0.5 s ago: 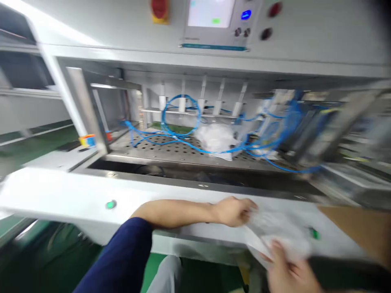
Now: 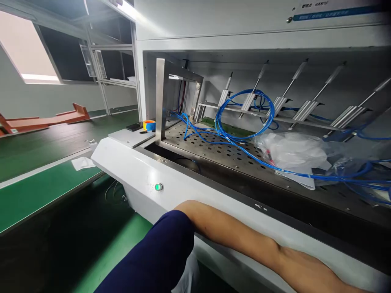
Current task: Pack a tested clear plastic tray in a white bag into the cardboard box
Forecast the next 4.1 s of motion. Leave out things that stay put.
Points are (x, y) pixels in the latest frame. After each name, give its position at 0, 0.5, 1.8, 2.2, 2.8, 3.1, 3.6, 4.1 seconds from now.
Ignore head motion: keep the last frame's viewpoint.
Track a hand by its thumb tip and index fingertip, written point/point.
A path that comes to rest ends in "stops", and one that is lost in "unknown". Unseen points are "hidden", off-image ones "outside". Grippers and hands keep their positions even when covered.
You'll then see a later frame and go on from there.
white translucent bag: outside outside hidden hidden hidden (364, 251) outside outside

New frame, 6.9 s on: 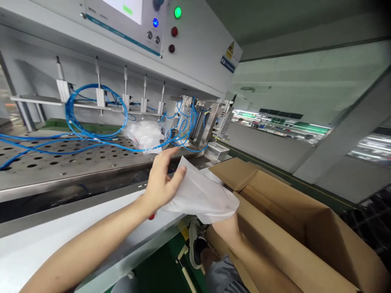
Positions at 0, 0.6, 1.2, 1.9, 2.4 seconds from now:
white translucent bag: (200, 194) (204, 197) (199, 192) (199, 221) (194, 208)
left hand: (187, 170)/(183, 154) (192, 187)/(196, 188) (188, 185)/(190, 183) (197, 194)/(198, 198) (191, 185)/(189, 190)

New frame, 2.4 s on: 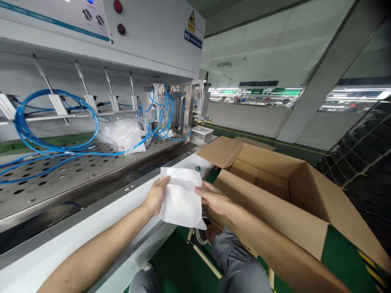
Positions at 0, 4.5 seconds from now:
white translucent bag: (181, 197) (244, 163)
left hand: (174, 176)/(175, 181) (165, 177)/(162, 179)
right hand: (192, 185)/(190, 182) (242, 160)/(243, 165)

